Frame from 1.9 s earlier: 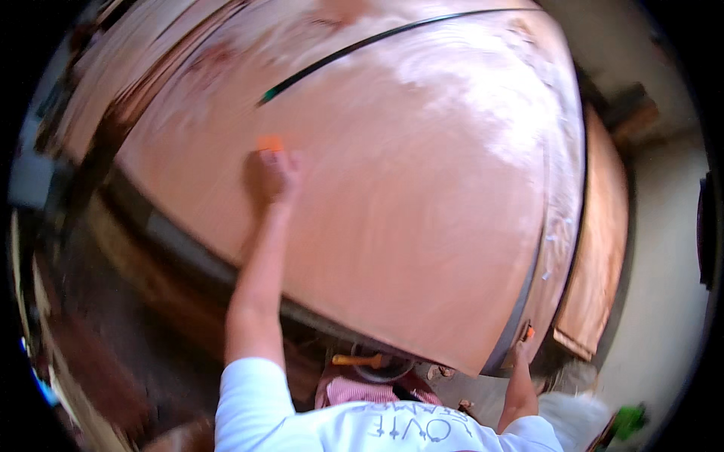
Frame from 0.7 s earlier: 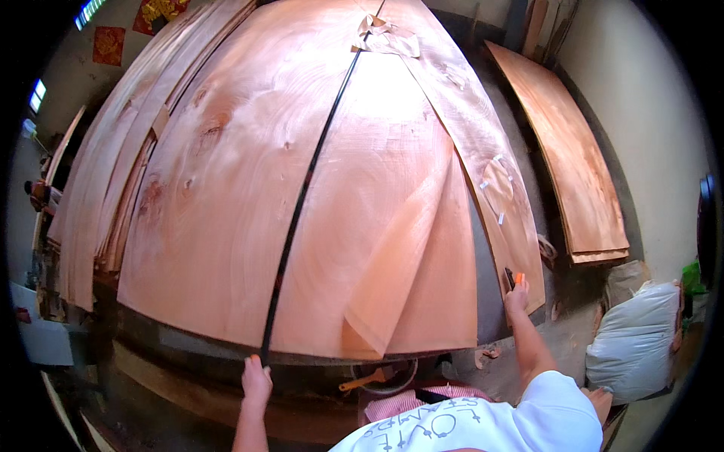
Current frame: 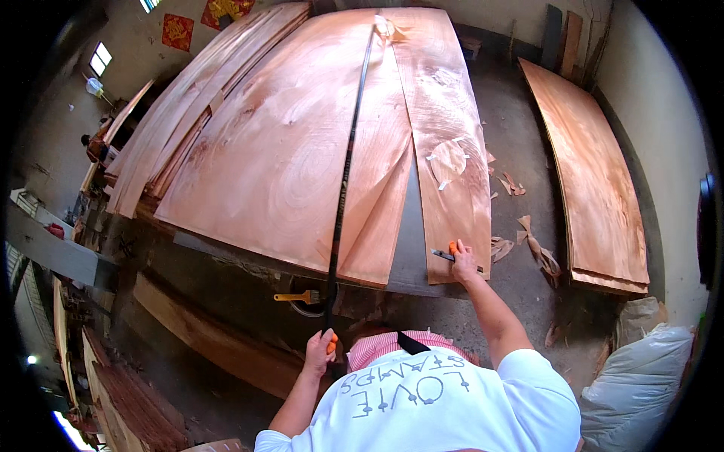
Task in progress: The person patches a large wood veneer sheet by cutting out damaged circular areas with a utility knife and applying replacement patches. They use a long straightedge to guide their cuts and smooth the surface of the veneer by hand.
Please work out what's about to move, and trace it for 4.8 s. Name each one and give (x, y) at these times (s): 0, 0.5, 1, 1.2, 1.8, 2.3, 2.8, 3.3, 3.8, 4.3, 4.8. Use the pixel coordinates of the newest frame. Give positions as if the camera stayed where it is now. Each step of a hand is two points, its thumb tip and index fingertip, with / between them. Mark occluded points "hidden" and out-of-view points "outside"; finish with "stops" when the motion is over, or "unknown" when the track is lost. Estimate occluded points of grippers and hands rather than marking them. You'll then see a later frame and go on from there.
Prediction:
long black rod with green end: (347, 169) (307, 153) (385, 157) (427, 144) (444, 167) (441, 170) (442, 168) (446, 307) (464, 312) (481, 317) (550, 322)
black utility knife: (450, 258) (450, 259) (450, 259) (452, 260) (440, 270) (433, 281) (393, 243) (523, 268) (487, 286) (485, 283) (558, 287)
patched wood veneer sheet: (447, 147) (447, 147) (447, 147) (447, 147) (448, 156) (445, 154) (437, 157) (470, 176) (475, 177) (481, 176) (520, 191)
ragged veneer offcut: (388, 32) (334, 30) (349, 38) (334, 47) stops
left hand: (333, 331)/(333, 340) (332, 310)/(328, 317) (385, 316)/(382, 323) (415, 305)/(412, 313) (459, 319)/(454, 318) (464, 321)/(461, 320) (448, 325)/(441, 324) (441, 325)/(435, 326) (445, 309)/(443, 312) (478, 329)/(477, 319) (426, 324)/(423, 324)
right hand: (458, 263)/(454, 247) (458, 265)/(455, 254) (457, 262)/(452, 250) (458, 260)/(451, 252) (455, 266)/(447, 261) (443, 283)/(442, 277) (399, 255)/(395, 251) (514, 275)/(514, 275) (483, 292)/(481, 294) (476, 295)/(482, 287) (544, 295)/(545, 300)

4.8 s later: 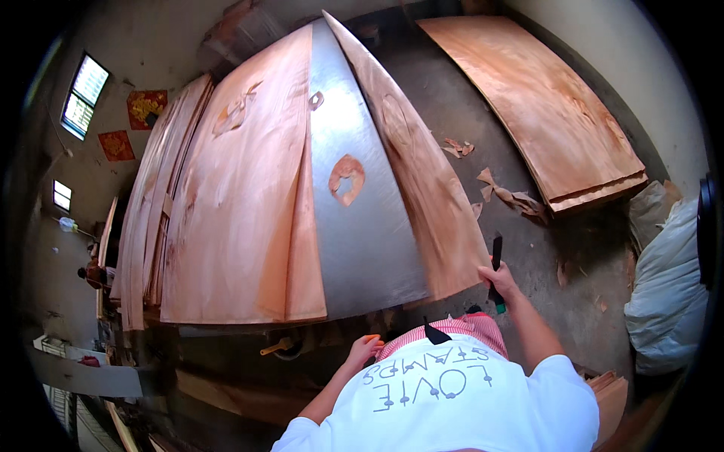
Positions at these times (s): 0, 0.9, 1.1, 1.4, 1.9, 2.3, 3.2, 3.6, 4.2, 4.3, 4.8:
long black rod with green end: (497, 297) (616, 197) (635, 179) (647, 174) (665, 175) (674, 178) (656, 166) (648, 177) (645, 182) (643, 182) (636, 182)
black utility knife: (497, 253) (614, 165) (631, 151) (641, 149) (658, 153) (669, 163) (647, 149) (640, 162) (637, 167) (638, 167) (629, 174)
patched wood veneer sheet: (421, 169) (519, 116) (547, 110) (560, 107) (593, 109) (600, 103) (585, 127) (585, 144) (585, 153) (589, 153) (599, 151)
left hand: (379, 336)/(381, 336) (494, 221)/(493, 232) (518, 198)/(518, 215) (534, 191)/(543, 194) (582, 185)/(583, 186) (602, 202)/(602, 203) (596, 181)/(594, 187) (584, 192)/(584, 195) (582, 196)/(582, 199) (582, 195)/(584, 197) (621, 172)/(621, 178)
right hand: (481, 269)/(485, 273) (605, 173)/(607, 178) (624, 157)/(628, 164) (638, 155)/(641, 160) (655, 159)/(657, 160) (666, 167)/(666, 168) (646, 151)/(646, 150) (639, 165)/(641, 162) (636, 170)/(639, 168) (637, 169)/(638, 166) (628, 175)/(628, 175)

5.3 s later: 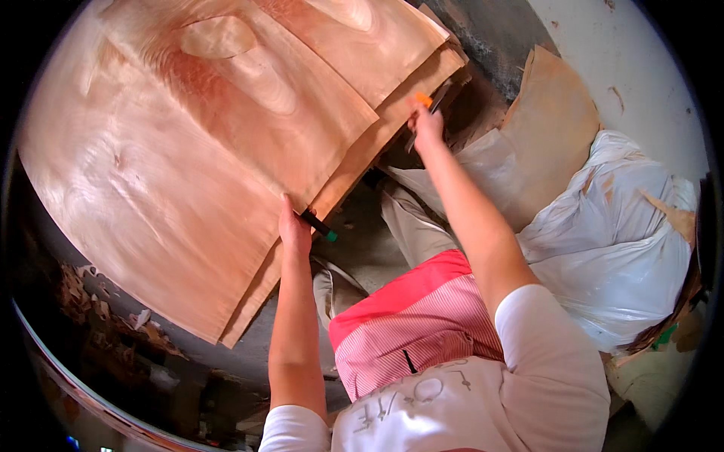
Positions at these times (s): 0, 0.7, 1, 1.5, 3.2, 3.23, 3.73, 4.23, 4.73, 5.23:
long black rod with green end: (320, 227) (310, 253) (259, 356) (239, 389) (354, 230) (357, 225) (511, 145) outside (247, 18) (223, 106)
black utility knife: (434, 105) (412, 50) (450, 14) (485, 18) (347, 195) (353, 191) (508, 160) (537, 110) (436, 165) (358, 171)
patched wood veneer sheet: (198, 124) (212, 84) (199, 56) (183, 68) (101, 130) (95, 125) stops
left hand: (282, 196)/(295, 196) (265, 212)/(286, 207) (191, 308)/(228, 296) (158, 352)/(190, 347) (307, 239)/(295, 217) (304, 239)/(287, 218) (313, 267)/(293, 261) (318, 264)/(298, 256) (313, 276)/(303, 271) (283, 276)/(284, 274)
right hand: (412, 101)/(409, 102) (401, 54)/(397, 55) (440, 15)/(422, 17) (470, 23)/(456, 26) (356, 215)/(344, 230) (358, 214)/(350, 227) (507, 171)/(511, 160) (535, 111)/(541, 105) (428, 172)/(431, 160) (356, 175)/(362, 168)

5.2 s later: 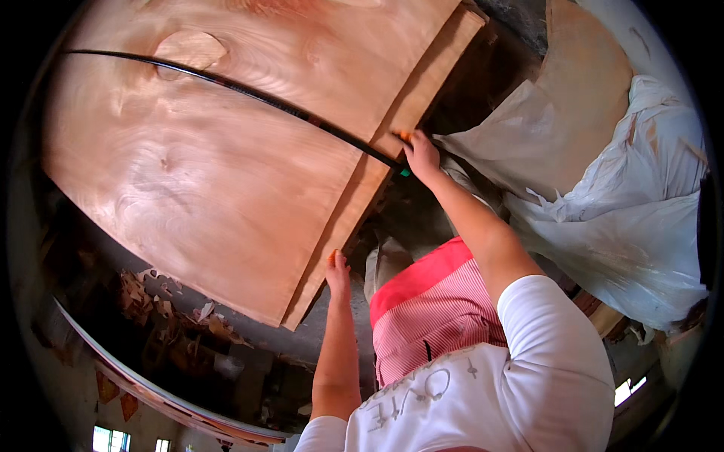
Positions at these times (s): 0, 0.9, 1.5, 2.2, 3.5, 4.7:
long black rod with green end: (249, 93) (249, 93) (249, 93) (122, 173) (170, 419) (149, 383)
black utility knife: (404, 139) (404, 85) (402, 95) (381, 254) (271, 436) (176, 397)
patched wood veneer sheet: (226, 124) (250, 100) (235, 104) (144, 68) stops
left hand: (339, 252)/(340, 250) (298, 236)/(315, 233) (296, 236)/(316, 236) (337, 304)/(335, 294) (312, 404)/(311, 397) (229, 413)/(236, 415)
right hand: (402, 143)/(407, 135) (391, 88)/(396, 96) (393, 97)/(396, 108) (369, 267)/(375, 263) (282, 433)/(286, 432) (183, 399)/(184, 397)

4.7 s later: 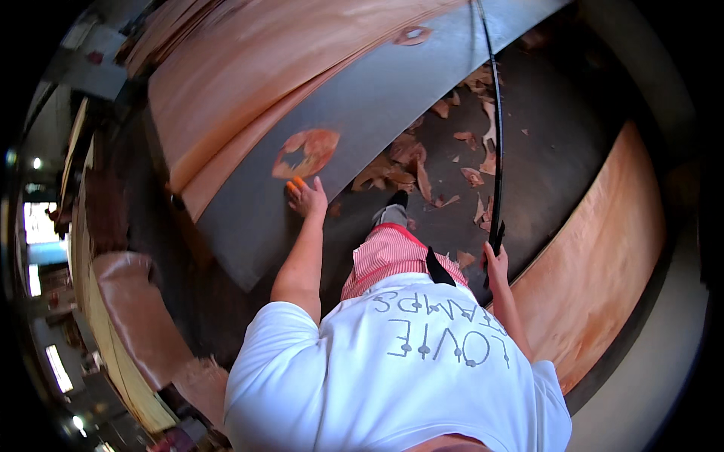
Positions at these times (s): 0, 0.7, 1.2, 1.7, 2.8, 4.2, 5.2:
long black rod with green end: (498, 113) (503, 59) (516, 89) (522, 135) (385, 40) (326, 50) (175, 36)
black utility knife: (499, 238) (515, 189) (521, 190) (524, 201) (433, 197) (416, 198) (292, 146)
large veneer sheet with reddish knots: (243, 68) (243, 68) (243, 68) (243, 68) (270, 79) (268, 93) (220, 117)
larger ring-shaped veneer scrap: (305, 154) (412, 35) hidden hidden hidden hidden hidden
left hand: (318, 179)/(297, 178) (421, 63)/(408, 51) (406, 88)/(400, 79) (340, 173)/(335, 162) (229, 170)/(214, 163) (184, 180)/(190, 182) (228, 254)/(230, 254)
right hand: (486, 243)/(486, 248) (504, 192)/(506, 194) (510, 191)/(512, 193) (516, 201)/(509, 206) (424, 202)/(421, 206) (405, 204)/(404, 206) (288, 160)/(284, 165)

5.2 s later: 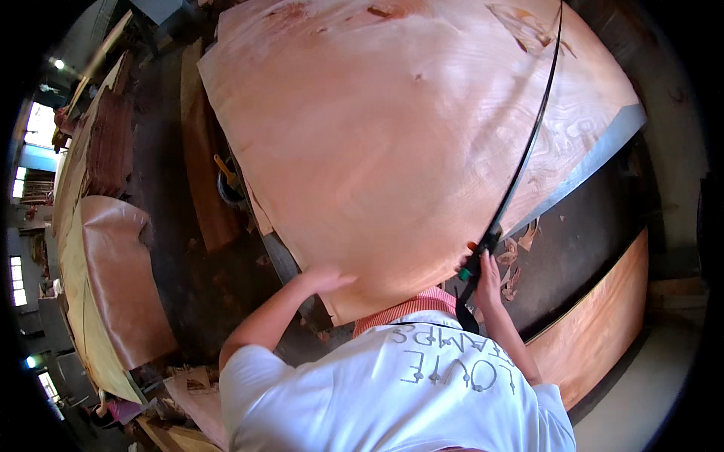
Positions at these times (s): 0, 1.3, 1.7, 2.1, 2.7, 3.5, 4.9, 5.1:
long black rod with green end: (541, 119) (570, 81) (570, 81) (570, 81) (570, 81) (571, 142) (526, 40) (526, 40)
black utility knife: (492, 241) (576, 181) (596, 168) (577, 244) (584, 252) (560, 159) (584, 178) (580, 157)
large veneer sheet with reddish knots: (407, 141) (531, 99) (560, 109) (548, 157) (536, 163) (524, 109) stops
ragged veneer offcut: (528, 28) (528, 28) (528, 28) (528, 28) (528, 28) (528, 28) (528, 28) (579, 133)
left hand: (351, 280)/(341, 275) (498, 214)/(498, 215) (503, 222)/(501, 222) (459, 293)/(454, 290) (496, 235)/(500, 229) (485, 191)/(495, 183) (507, 150)/(496, 145) (515, 169)/(504, 152)
right hand: (487, 252)/(473, 246) (576, 180)/(570, 183) (595, 157)/(592, 163) (576, 232)/(576, 239) (583, 240)/(582, 245) (562, 162)/(556, 150) (587, 164)/(584, 166) (577, 146)/(577, 149)

